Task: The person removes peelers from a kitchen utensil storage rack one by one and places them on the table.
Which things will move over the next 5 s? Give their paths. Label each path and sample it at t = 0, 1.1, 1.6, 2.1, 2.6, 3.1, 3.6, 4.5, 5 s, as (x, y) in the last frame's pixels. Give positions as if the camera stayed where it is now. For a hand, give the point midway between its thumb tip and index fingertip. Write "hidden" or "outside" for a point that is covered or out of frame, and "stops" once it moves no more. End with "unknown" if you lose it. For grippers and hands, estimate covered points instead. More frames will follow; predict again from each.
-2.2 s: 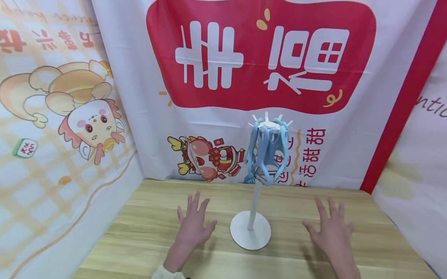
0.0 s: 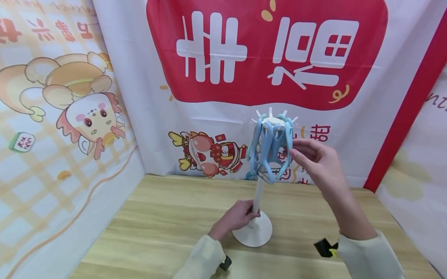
light blue peeler: (289, 143) (299, 147) (303, 151) (303, 159) (305, 167) (304, 179) (302, 192) (299, 208) (297, 215)
right hand: (287, 147) (293, 143) (298, 149) (297, 156) (297, 165) (297, 175) (297, 188) (293, 203) (292, 211)

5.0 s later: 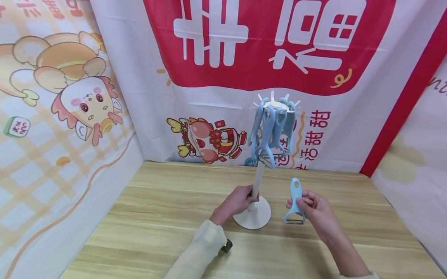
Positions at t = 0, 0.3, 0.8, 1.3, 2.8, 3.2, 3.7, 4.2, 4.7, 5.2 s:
light blue peeler: (295, 201) (294, 205) (294, 211) (292, 217) (289, 228) (290, 229) stops
right hand: (291, 196) (290, 201) (289, 207) (288, 211) (286, 219) (288, 221) (288, 222) (291, 207) (296, 175) (297, 153)

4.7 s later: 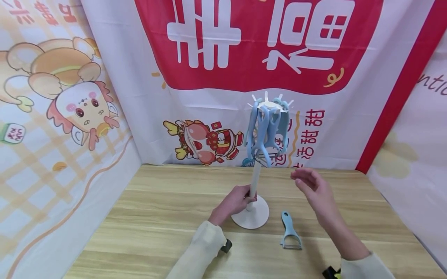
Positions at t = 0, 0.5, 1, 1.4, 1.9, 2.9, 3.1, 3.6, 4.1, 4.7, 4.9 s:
light blue peeler: (284, 124) (284, 124) (284, 124) (284, 124) (283, 125) (290, 124) (292, 123) (297, 122) (300, 128) (304, 137) (307, 141)
right hand: (291, 174) (292, 152) (292, 133) (286, 125) (281, 122) (285, 117) (287, 114) (290, 115) (297, 118) (299, 130) (302, 135)

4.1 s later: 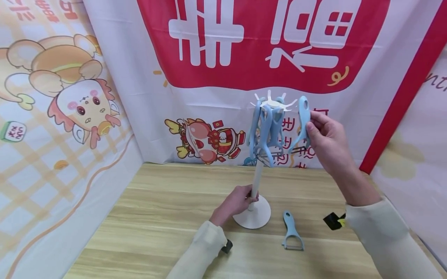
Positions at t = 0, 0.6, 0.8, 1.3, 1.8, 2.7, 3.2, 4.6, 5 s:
light blue peeler: (304, 127) (307, 137) (311, 141) (317, 155) (317, 166) (313, 186) (313, 194) (315, 218) (316, 225)
right hand: (300, 117) (303, 130) (305, 134) (311, 149) (311, 161) (309, 180) (308, 188) (309, 211) (311, 217)

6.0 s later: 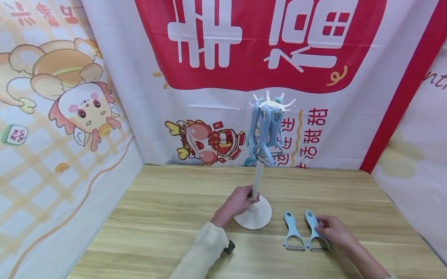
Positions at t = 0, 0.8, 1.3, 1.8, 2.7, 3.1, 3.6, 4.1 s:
light blue peeler: (279, 122) (279, 122) (279, 122) (279, 122) (280, 122) (281, 121) (284, 113) (286, 112)
right hand: (311, 223) (305, 195) (294, 163) (285, 140) (273, 115) (273, 114) (278, 106) (279, 105)

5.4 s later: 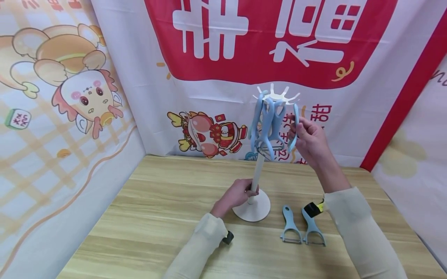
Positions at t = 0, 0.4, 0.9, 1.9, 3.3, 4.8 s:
light blue peeler: (295, 132) (293, 137) (296, 145) (310, 170) (325, 197) (331, 222)
right hand: (288, 120) (290, 127) (294, 136) (306, 161) (319, 187) (326, 212)

